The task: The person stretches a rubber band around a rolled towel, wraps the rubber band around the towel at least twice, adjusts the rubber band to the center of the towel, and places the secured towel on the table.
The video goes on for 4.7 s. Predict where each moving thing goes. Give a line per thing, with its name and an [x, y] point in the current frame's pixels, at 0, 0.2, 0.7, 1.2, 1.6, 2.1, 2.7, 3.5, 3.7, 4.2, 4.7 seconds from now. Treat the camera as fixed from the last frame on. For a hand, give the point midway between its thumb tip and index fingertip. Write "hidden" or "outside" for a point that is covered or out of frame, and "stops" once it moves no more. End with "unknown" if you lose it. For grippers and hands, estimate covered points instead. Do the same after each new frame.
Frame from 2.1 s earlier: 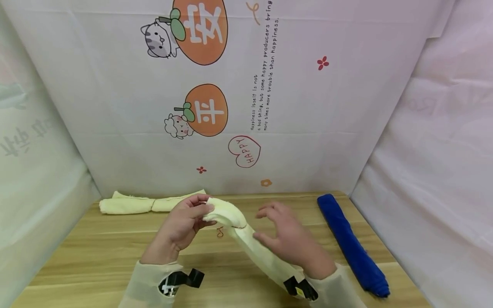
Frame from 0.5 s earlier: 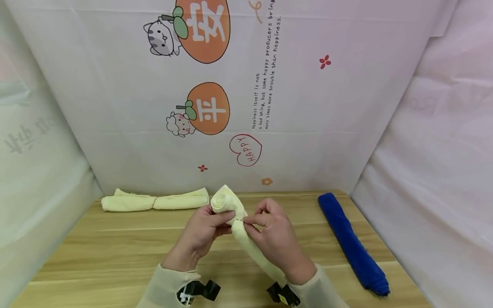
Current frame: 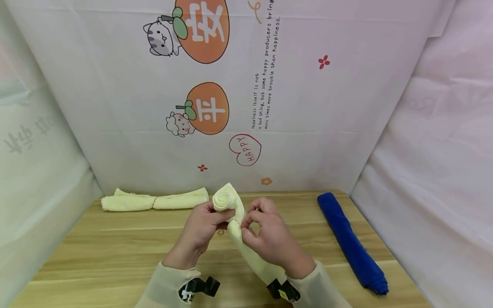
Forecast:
red-brown rubber band: [236, 222] [237, 222] [236, 223] [234, 232] [237, 233] [240, 226] [246, 222] [243, 229] [241, 230] [242, 222] [242, 223]
left hand: [240, 210] [239, 210] [236, 206] [230, 204] [230, 204] [237, 200] [248, 210] [244, 207] [238, 203] [235, 200] [236, 198]
right hand: [249, 231] [250, 233] [251, 238] [254, 247] [255, 250] [251, 236] [254, 230] [255, 237] [256, 243] [255, 225] [248, 233]

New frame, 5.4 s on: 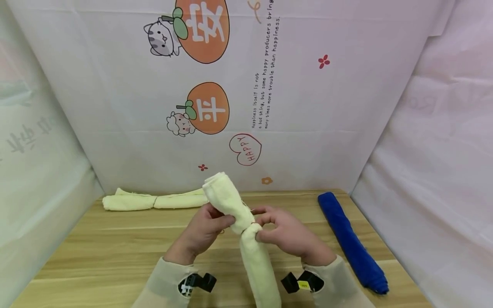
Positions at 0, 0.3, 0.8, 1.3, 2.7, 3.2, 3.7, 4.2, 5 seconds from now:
rolled pale yellow towel: [250, 238] [252, 238] [252, 236] [244, 233] [244, 243] [244, 242] [244, 235] [243, 235] [235, 236]
red-brown rubber band: [249, 226] [251, 230] [248, 224] [241, 226] [245, 238] [244, 242] [247, 237] [244, 234] [233, 230]
left hand: [243, 213] [233, 193] [229, 191] [222, 185] [220, 192] [217, 192] [209, 189] [232, 204] [236, 200]
right hand: [260, 236] [261, 238] [259, 225] [245, 230] [256, 237] [256, 241] [258, 238] [254, 234] [242, 231]

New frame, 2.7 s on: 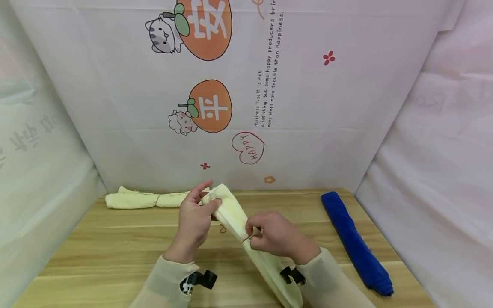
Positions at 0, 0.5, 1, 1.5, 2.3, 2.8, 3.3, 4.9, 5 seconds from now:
rolled pale yellow towel: [246, 243] [246, 242] [247, 235] [245, 235] [237, 236] [234, 239] [231, 238] [239, 226] [239, 226]
red-brown rubber band: [247, 239] [246, 242] [249, 238] [246, 234] [235, 230] [233, 236] [232, 235] hidden [240, 218]
left hand: [222, 191] [219, 192] [211, 188] [234, 204] [238, 199] [236, 201] [227, 194] [243, 196] [244, 197]
right hand: [258, 238] [259, 242] [260, 238] [257, 235] [244, 232] [247, 238] [249, 244] unknown

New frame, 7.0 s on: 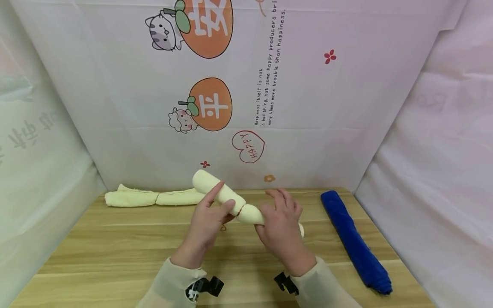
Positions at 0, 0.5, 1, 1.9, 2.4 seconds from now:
left hand: [233, 190] [236, 196] [234, 196] [191, 184] [188, 196]
right hand: [262, 220] [259, 222] [261, 221] [278, 214] [288, 210]

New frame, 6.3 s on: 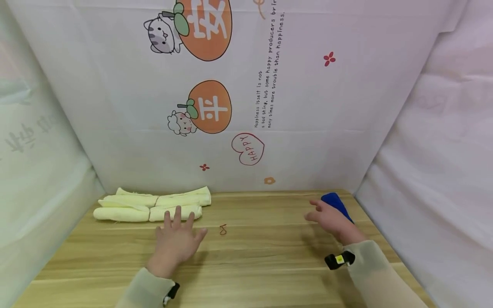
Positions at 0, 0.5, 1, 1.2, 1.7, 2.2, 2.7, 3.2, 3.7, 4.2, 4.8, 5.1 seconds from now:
rolled blue towel: [338, 204] [345, 239] [343, 236] [342, 237] [333, 229] [336, 232] [336, 221] [309, 222] [307, 224] [298, 230] [291, 226] [288, 227]
right hand: [312, 206] [337, 215] [343, 216] [336, 215] [330, 212] [327, 208] [319, 196] [297, 196] [293, 199] [282, 203] [280, 198] [277, 201]

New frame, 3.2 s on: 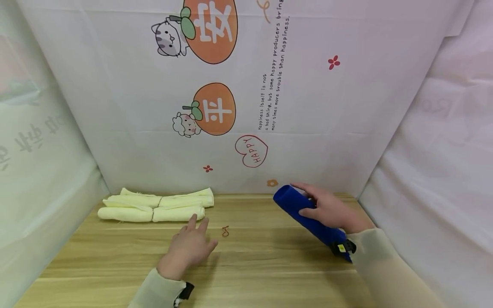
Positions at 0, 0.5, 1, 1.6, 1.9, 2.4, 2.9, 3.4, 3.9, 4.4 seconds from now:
rolled blue towel: [313, 224] [310, 226] [301, 232] [294, 228] [291, 229] stops
red-brown rubber band: [226, 232] [226, 232] [226, 232] [226, 232] [226, 231] [225, 234] [236, 213] stops
left hand: [216, 230] [216, 232] [220, 231] [223, 225] [228, 227] [227, 232] [238, 216] [240, 212] stops
right hand: [300, 198] [296, 201] [285, 205] [284, 200] [280, 203] [280, 204] stops

